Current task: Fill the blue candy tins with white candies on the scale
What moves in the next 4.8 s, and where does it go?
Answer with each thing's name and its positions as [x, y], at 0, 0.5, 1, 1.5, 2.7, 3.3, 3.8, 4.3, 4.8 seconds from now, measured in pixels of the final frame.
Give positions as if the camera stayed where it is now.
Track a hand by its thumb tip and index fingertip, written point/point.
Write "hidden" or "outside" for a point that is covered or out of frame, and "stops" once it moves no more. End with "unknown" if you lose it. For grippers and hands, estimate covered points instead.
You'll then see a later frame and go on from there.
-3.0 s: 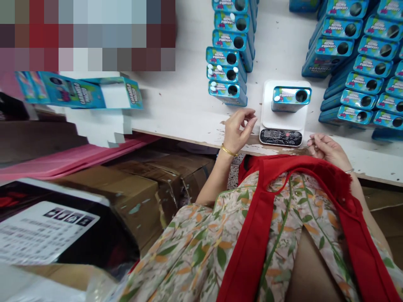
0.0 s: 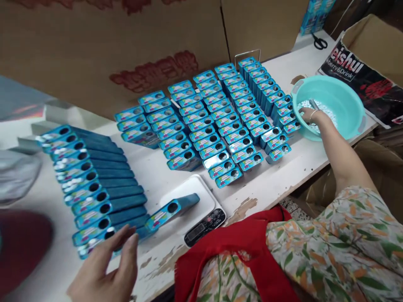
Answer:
blue candy tin: [171, 211] [171, 211] [171, 211] [171, 211] [171, 211] [174, 211] [174, 214] [171, 214] [146, 145]
handful of white candies: hidden [307, 109] [260, 140] [171, 198] [229, 208] [201, 213] [197, 213] [194, 227] [217, 215]
left hand: [134, 244]/[127, 220] [137, 231]/[132, 219] [140, 248]/[140, 237] [146, 261]/[148, 249] [169, 231]/[147, 213] [177, 220]/[180, 209] [177, 223]/[172, 212] [180, 222]/[166, 209] [155, 149]/[142, 142]
right hand: [296, 120]/[298, 117] [300, 99]/[301, 101] unknown

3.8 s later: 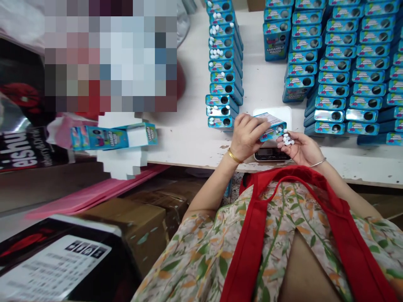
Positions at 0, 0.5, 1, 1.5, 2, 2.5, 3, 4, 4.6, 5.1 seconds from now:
blue candy tin: [271, 128] [277, 125] [271, 57] [277, 49] stops
blue candy tin: [221, 122] [221, 122] [221, 122] [231, 110] [226, 116] [281, 117] [275, 122] stops
handful of white candies: [288, 139] [298, 146] [297, 153] [299, 153] [292, 163] [296, 161] [307, 156] hidden hidden hidden
left hand: [269, 136]/[271, 126] [282, 136]/[273, 119] [273, 65]/[270, 51] [240, 108]/[238, 97] [233, 127]/[233, 126] [284, 122]/[285, 121] [244, 135]/[242, 131] [246, 141]/[245, 139] stops
right hand: [285, 132]/[283, 135] [295, 138]/[290, 141] [297, 146]/[291, 148] [296, 151]/[290, 152] [287, 157]/[284, 156] [294, 158]/[291, 154] [296, 157]/[297, 153] [285, 118]/[278, 115] [287, 116]/[280, 112] [286, 116]/[282, 106]

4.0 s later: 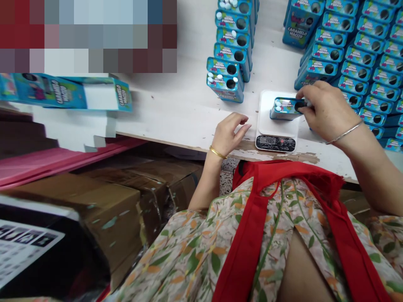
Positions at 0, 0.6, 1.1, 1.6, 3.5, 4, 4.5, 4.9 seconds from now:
handful of white candies: hidden hidden hidden hidden hidden outside [382, 120] [303, 102]
left hand: [251, 125]/[249, 123] [250, 124]/[248, 122] [249, 124]/[247, 122] [256, 121]/[255, 109] [263, 120]/[282, 103] [262, 119]/[271, 108] [250, 127]/[251, 124] [245, 136]/[246, 134]
right hand: [300, 107]/[293, 103] [303, 105]/[295, 100] [303, 105]/[299, 93] [316, 140]/[316, 136] outside outside unknown

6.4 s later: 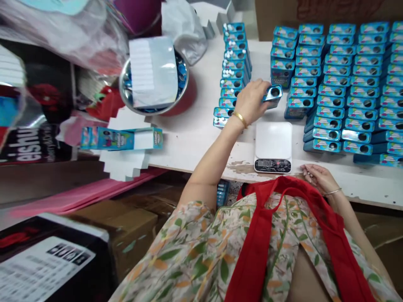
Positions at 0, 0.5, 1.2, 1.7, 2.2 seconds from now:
blue candy tin: [271, 95] [279, 82] stops
blue candy tin: [222, 122] [222, 122] [268, 132] [273, 135] [273, 135]
handful of white candies: [309, 174] [307, 174] [305, 176] [307, 174] [285, 129]
left hand: [272, 105]/[272, 92] [260, 105]/[257, 95] [270, 138]/[267, 136] [260, 132]/[255, 123] [248, 151]/[248, 130]
right hand: [305, 167]/[301, 169] [304, 168]/[302, 168] [303, 175]/[301, 170] [300, 175]/[300, 170] [301, 143]/[296, 133]

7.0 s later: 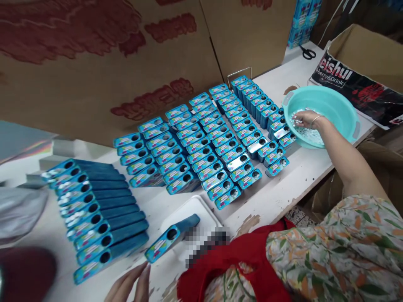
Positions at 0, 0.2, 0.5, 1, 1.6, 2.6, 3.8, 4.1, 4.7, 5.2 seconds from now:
blue candy tin: [104, 260] [104, 260] [104, 260] [104, 260] [104, 260] [104, 260] [112, 258] [179, 224] [176, 227] [176, 227]
handful of white candies: hidden [308, 121] [297, 121] [171, 229] [167, 222] [169, 227] [217, 238] [231, 235] [221, 240] [166, 224]
right hand: [292, 121]/[295, 119] [302, 117]/[307, 114] [289, 121]/[291, 117] [170, 240]/[171, 235] [164, 234]/[167, 231] [164, 236]/[164, 231] [208, 248]/[215, 233] [221, 241]/[226, 228] [209, 255]/[221, 238] [160, 238]/[164, 233]

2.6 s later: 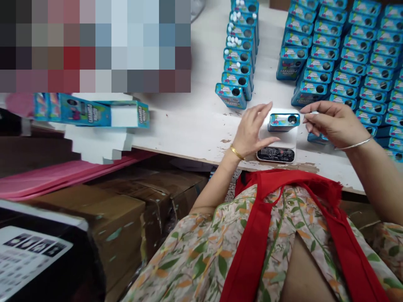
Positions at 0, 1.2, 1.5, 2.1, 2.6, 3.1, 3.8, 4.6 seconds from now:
blue candy tin: [230, 95] [248, 99] [290, 121] stops
handful of white candies: [312, 115] [305, 155] [310, 163] [312, 159] [314, 111] [294, 120] hidden hidden
left hand: [280, 137]/[275, 111] [254, 107]/[251, 107] [291, 126]/[290, 122] [250, 127]/[246, 122] [249, 132]/[248, 129] [248, 133]/[248, 131] [249, 132]/[248, 131] [284, 132]/[283, 110]
right hand: [303, 117]/[301, 114] [303, 154]/[299, 151] [308, 159]/[304, 155] [305, 158]/[302, 158] [297, 116]/[299, 115] [295, 120]/[287, 114] [307, 147]/[309, 144] [302, 124]/[302, 125]

